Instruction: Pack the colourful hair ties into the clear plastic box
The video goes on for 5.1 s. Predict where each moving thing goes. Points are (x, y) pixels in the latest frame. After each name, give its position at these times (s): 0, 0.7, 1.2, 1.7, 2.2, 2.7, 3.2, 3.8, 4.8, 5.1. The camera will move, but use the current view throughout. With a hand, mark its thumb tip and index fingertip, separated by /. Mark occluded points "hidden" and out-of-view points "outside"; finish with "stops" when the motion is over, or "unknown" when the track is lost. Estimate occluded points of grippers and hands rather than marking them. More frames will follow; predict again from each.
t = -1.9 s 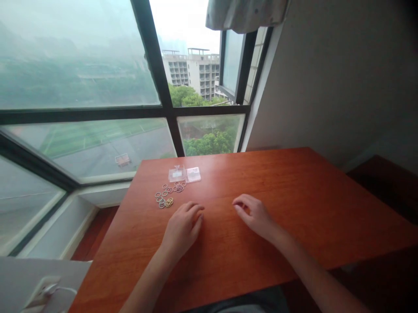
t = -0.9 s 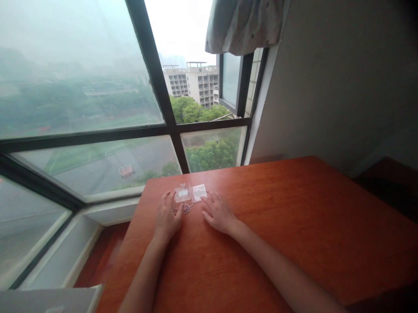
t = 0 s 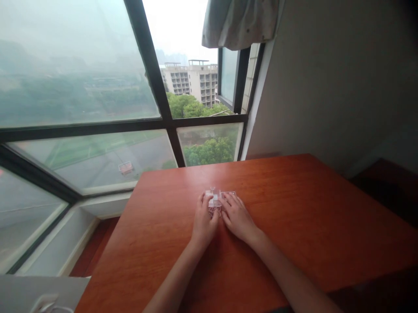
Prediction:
pile of colourful hair ties: (216, 211) (213, 222) (212, 228) (217, 229) stops
pale pink hair tie: hidden hidden hidden (216, 214) (216, 214) (216, 214) (216, 214) (215, 214) (202, 197) hidden
left hand: (213, 210)/(213, 198) (210, 220)/(216, 215) (209, 240)/(213, 222) (205, 213)/(208, 205) (206, 212)/(212, 205) (205, 215)/(211, 207) (203, 212)/(209, 207) (211, 216)/(213, 216) (201, 200)/(202, 201) (202, 198)/(203, 197)
right hand: (225, 212)/(218, 200) (217, 214)/(216, 209) (221, 218)/(212, 214) (229, 204)/(222, 197) (228, 208)/(224, 198) (227, 209)/(226, 198) (226, 218)/(225, 219) (222, 216)/(222, 217) stops

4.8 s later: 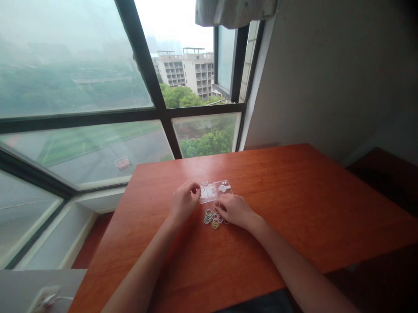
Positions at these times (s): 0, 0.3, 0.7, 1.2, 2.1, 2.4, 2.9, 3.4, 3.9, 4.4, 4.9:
pale pink hair tie: hidden (219, 208) (220, 208) (216, 201) (200, 188) hidden hidden hidden hidden hidden hidden
pale pink hair tie: hidden hidden hidden hidden hidden (219, 211) (216, 201) (206, 193) hidden hidden hidden
pale pink hair tie: hidden hidden hidden hidden hidden hidden hidden hidden (210, 209) (215, 200) (200, 188)
left hand: (198, 191)/(199, 192) (199, 189)/(200, 189) (199, 191)/(202, 190) (210, 198)/(212, 198) (198, 190)/(200, 190) (199, 189)/(200, 188) (214, 201)/(214, 203) (205, 195)/(205, 198) (198, 189)/(198, 190) (212, 200)/(212, 203) (200, 190)/(200, 191)
right hand: (219, 208)/(218, 208) (221, 208)/(220, 208) (223, 209)/(221, 209) (222, 205)/(220, 207) (221, 210)/(220, 210) (221, 210)/(221, 211) (220, 202)/(220, 204) (216, 206)/(216, 207) (212, 213)/(213, 214) (216, 201)/(217, 203) (224, 204)/(222, 205)

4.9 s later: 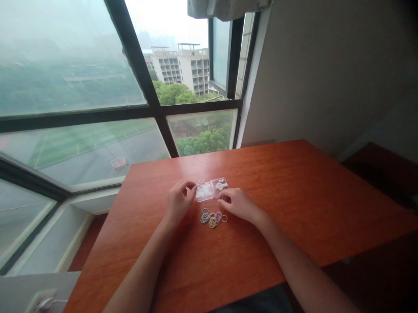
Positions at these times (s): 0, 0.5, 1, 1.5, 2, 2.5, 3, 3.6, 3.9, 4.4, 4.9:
pale pink hair tie: (224, 218) (224, 218) (216, 203) (212, 197) (196, 185) hidden hidden hidden hidden hidden hidden
purple hair tie: (218, 216) (218, 216) (218, 216) (218, 216) (218, 216) (216, 210) (217, 202) hidden hidden hidden hidden
pale pink hair tie: hidden hidden hidden hidden hidden hidden (217, 213) (217, 213) (217, 211) (214, 204) (199, 188)
left hand: (196, 188)/(196, 190) (194, 187)/(195, 187) (198, 191)/(200, 191) (208, 199)/(210, 199) (195, 187)/(196, 189) (195, 189)/(196, 188) (211, 206)/(212, 207) (207, 210)/(208, 213) (209, 208)/(211, 210) (211, 207)/(214, 207) (198, 190)/(198, 191)
right hand: (221, 202)/(219, 203) (227, 215)/(225, 217) (218, 204)/(218, 204) (215, 198)/(214, 198) (218, 202)/(216, 203) (218, 211)/(217, 210) (221, 202)/(222, 203) (219, 211)/(217, 211) (220, 208)/(218, 210) (218, 205)/(217, 205) (224, 196)/(223, 198)

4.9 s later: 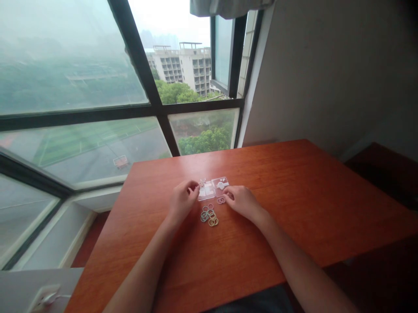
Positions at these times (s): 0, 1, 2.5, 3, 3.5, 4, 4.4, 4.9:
purple hair tie: (221, 200) (218, 204) (216, 194) (210, 182) hidden hidden hidden hidden
left hand: (199, 189)/(199, 190) (199, 217)/(199, 215) (204, 201)/(206, 201) (202, 200)/(204, 201) (208, 206)/(209, 209) (208, 206)/(208, 210) (207, 205)/(208, 206) (209, 204)/(207, 207)
right hand: (225, 196)/(224, 197) (220, 204)/(220, 204) (219, 195)/(217, 196) (213, 182)/(211, 181) (221, 201)/(218, 203) (220, 205)/(219, 207) stops

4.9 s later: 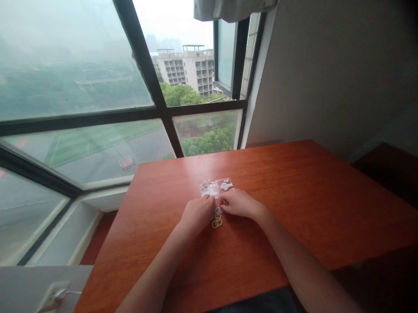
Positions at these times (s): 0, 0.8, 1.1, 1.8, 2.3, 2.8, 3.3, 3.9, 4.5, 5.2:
pastel hair tie: (214, 205) (210, 196) (209, 186) hidden hidden hidden hidden hidden hidden hidden
purple hair tie: hidden hidden (219, 209) (220, 203) (218, 188) (208, 185) hidden hidden hidden hidden
pink hair tie: hidden hidden hidden hidden (221, 206) (221, 206) (220, 204) (218, 190) (210, 184) hidden
left hand: (213, 205)/(211, 207) (209, 197)/(209, 199) (208, 188)/(208, 189) (209, 192)/(212, 192) (215, 193)/(216, 194) (207, 185)/(207, 187) (205, 187)/(206, 188) (216, 193)/(218, 193) (208, 184)/(209, 185) (203, 189)/(204, 190)
right hand: (224, 206)/(222, 208) (224, 206)/(223, 209) (224, 206)/(223, 208) (223, 203)/(223, 205) (221, 189)/(221, 189) (224, 202)/(221, 203) (224, 204)/(224, 206) (221, 190)/(221, 190) (221, 195)/(219, 196) (222, 199)/(220, 200)

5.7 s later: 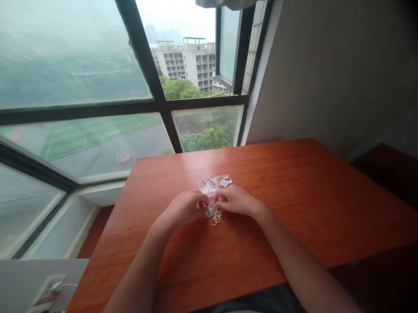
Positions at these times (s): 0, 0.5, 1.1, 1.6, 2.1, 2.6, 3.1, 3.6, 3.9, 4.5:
light blue hair tie: (214, 204) (211, 200) (202, 188) hidden hidden hidden hidden hidden hidden hidden
light green hair tie: hidden hidden (212, 206) (213, 205) (214, 193) (201, 186) hidden hidden hidden hidden
light blue hair tie: hidden hidden hidden hidden (209, 212) (209, 212) (211, 210) (205, 193) (203, 188) hidden
yellow hair tie: hidden hidden hidden hidden (219, 210) (219, 210) (219, 210) (219, 209) (219, 209) (214, 193)
left hand: (203, 208)/(205, 210) (204, 206)/(206, 208) (200, 192)/(202, 193) (201, 192)/(203, 192) (212, 195)/(213, 197) (200, 189)/(201, 190) (203, 213)/(206, 217) (203, 197)/(204, 199) (200, 193)/(202, 193) (211, 195)/(211, 196)
right hand: (219, 203)/(216, 203) (218, 202)/(216, 203) (216, 198)/(214, 198) (216, 203)/(215, 205) (217, 194)/(216, 193) (221, 194)/(219, 195) (222, 201)/(218, 202) (224, 206)/(220, 208) (224, 207)/(221, 209) (215, 195)/(215, 194)

